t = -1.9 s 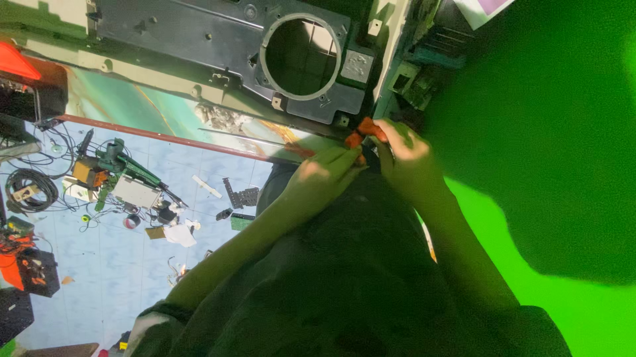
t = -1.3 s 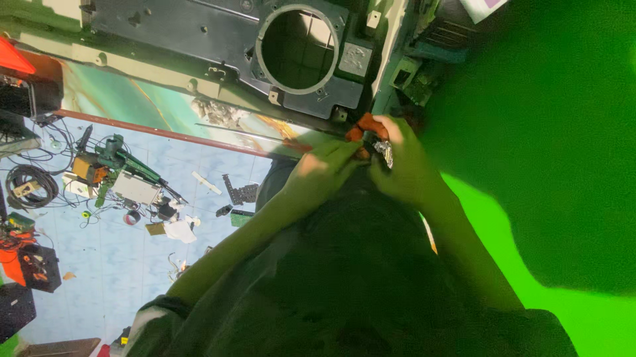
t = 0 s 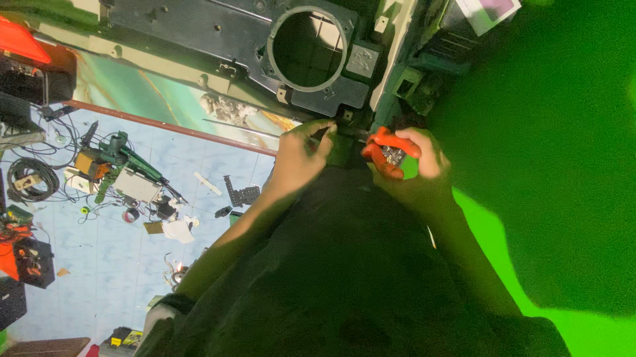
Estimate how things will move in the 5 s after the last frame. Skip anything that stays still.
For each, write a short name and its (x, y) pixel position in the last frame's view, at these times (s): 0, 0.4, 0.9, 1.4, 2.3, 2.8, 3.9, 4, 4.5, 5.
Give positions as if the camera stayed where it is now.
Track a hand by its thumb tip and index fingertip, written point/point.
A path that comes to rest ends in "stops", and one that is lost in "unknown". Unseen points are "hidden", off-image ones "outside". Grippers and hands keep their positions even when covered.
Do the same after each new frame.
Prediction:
orange-handled pliers: (380, 148) (372, 159) (374, 147) (370, 138) (283, 116) (293, 98) (347, 101) stops
orange-handled screwdriver: (270, 135) (270, 135) (270, 135) (270, 135) (270, 135) (270, 135) (252, 116) (248, 117) (251, 139) (351, 140)
left hand: (329, 139)/(329, 123) (337, 134)/(340, 129) (330, 137)/(333, 131) (318, 126)/(321, 122) (202, 102)/(204, 93) (196, 96)/(204, 94) (195, 102)/(200, 94) (195, 105)/(200, 95) (204, 97)/(208, 89) (281, 108)/(283, 97)
right hand: (377, 169)/(402, 133) (369, 178)/(398, 144) (379, 150)/(391, 130) (387, 138)/(391, 119) (311, 116)/(311, 113) (308, 107)/(329, 92) (265, 127)/(278, 116) (266, 125)/(277, 119) (278, 143)/(279, 138) (363, 144)/(358, 141)

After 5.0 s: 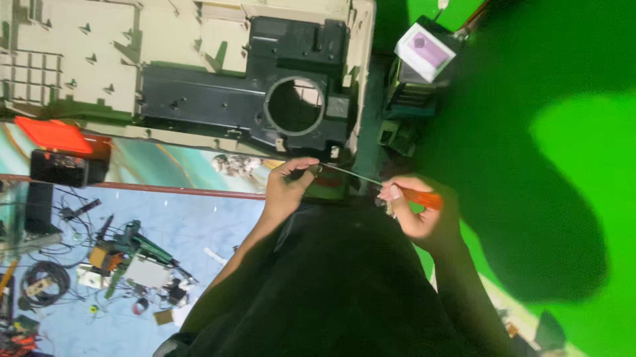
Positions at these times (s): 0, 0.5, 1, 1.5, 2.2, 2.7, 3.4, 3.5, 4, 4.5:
orange-handled screwdriver: (386, 185) (458, 161) (497, 127) (488, 109) (477, 108) (465, 113) (467, 108) (470, 102) (455, 103) (429, 118)
left hand: (314, 171)/(315, 162) (374, 167)/(374, 152) (403, 165)/(403, 144) (412, 156)/(409, 138) (419, 150)/(401, 143) (415, 142)/(404, 127) (419, 156)/(397, 131) (419, 153)/(399, 131) (420, 135)/(413, 126) (417, 136)/(411, 122)
right hand: (393, 189)/(387, 187) (455, 175)/(453, 170) (488, 142)/(488, 137) (483, 122)/(485, 118) (472, 121)/(472, 115) (467, 130)/(462, 122) (466, 125)/(464, 118) (465, 115)/(466, 111) (442, 118)/(448, 110) (432, 130)/(421, 117)

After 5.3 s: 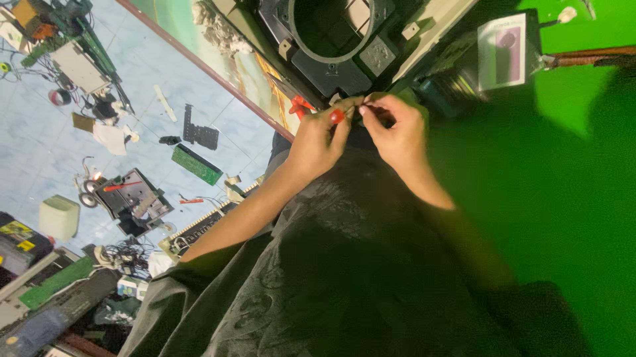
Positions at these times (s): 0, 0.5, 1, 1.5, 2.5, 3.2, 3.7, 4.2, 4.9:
orange-handled screwdriver: (344, 114) (320, 102) (310, 111) (306, 110) (308, 111) (304, 107) (304, 113) stops
left hand: (347, 118)/(359, 99) (334, 98)/(343, 80) (330, 105)/(342, 102) (326, 108)/(338, 106) (329, 109)/(343, 104) (327, 106)/(342, 101) (330, 108)/(344, 110) (329, 115)/(344, 109) (332, 115)/(345, 116)
right hand: (363, 108)/(367, 101) (374, 108)/(380, 101) (373, 110)/(389, 105) (375, 106)/(390, 106) (376, 109)/(391, 108) (371, 112)/(387, 113) (372, 111)/(389, 111) (376, 113)/(384, 117) (386, 118)/(388, 127)

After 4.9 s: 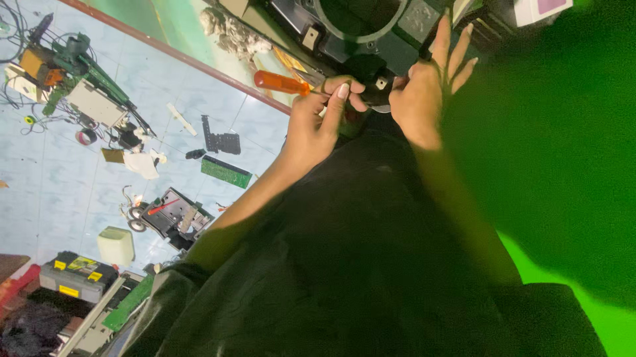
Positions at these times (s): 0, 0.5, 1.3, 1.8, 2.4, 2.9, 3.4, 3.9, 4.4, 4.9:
orange-handled screwdriver: (318, 93) (315, 91) (327, 97) (328, 96) (338, 102) (343, 86) (353, 131) (352, 135) stops
left hand: (344, 87)/(359, 86) (342, 85)/(355, 89) (351, 94)/(363, 90) (351, 90)/(361, 87) (362, 99)/(373, 89) (366, 88)/(367, 76) (358, 128)/(374, 101) (354, 134)/(373, 107) (357, 134)/(374, 110) (354, 136)/(369, 113)
right hand: (405, 86)/(409, 94) (408, 86)/(412, 89) (405, 79)/(406, 74) (392, 90)/(406, 81) (398, 85)/(406, 78) (399, 88)/(401, 76) (392, 77)/(403, 71) stops

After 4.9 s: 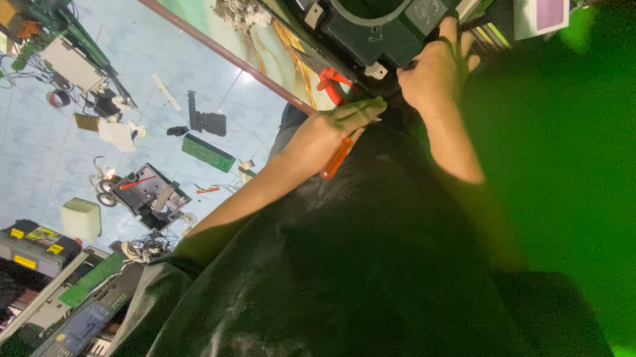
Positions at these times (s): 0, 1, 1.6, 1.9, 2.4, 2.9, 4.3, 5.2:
orange-handled screwdriver: (357, 132) (362, 122) (359, 153) (401, 139) (421, 113) (422, 99) (421, 102) (437, 90)
left hand: (359, 129)/(377, 108) (355, 127)/(377, 103) (357, 152)/(356, 151) (361, 105)/(379, 103) (372, 90)/(395, 94) (385, 86)/(392, 92) (387, 87)/(400, 89) (410, 77)/(429, 62)
right hand: (399, 73)/(413, 69) (420, 64)/(420, 57) (366, 162)/(357, 145) (395, 144)/(404, 134) (410, 116)/(423, 114) (411, 103)/(427, 96) (415, 110)/(432, 101) (431, 97)/(448, 86)

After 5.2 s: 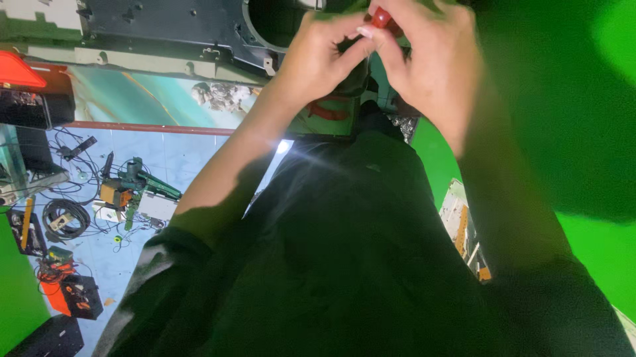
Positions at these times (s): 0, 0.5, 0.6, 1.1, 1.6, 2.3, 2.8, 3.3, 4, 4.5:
orange-handled screwdriver: (378, 23) (370, 34) (373, 29) (366, 25) (365, 19) (363, 21) (371, 25) (378, 39) (375, 35) (380, 32)
left hand: (373, 41)/(379, 19) (373, 45)/(380, 26) (374, 48)/(379, 30) (367, 43)/(368, 40) (371, 38)/(379, 24) (363, 41)/(369, 23) (372, 46)/(373, 37) (372, 57)/(372, 52) (370, 50)/(372, 49) (371, 51)/(378, 39)
right hand: (378, 32)/(382, 13) (380, 40)/(368, 13) (377, 37)/(372, 21) (358, 29)/(367, 18) (361, 30)/(365, 10) (364, 32)/(367, 20) (372, 34)/(370, 27) (376, 49)/(382, 40) (374, 46)/(382, 34) (377, 39)/(378, 24)

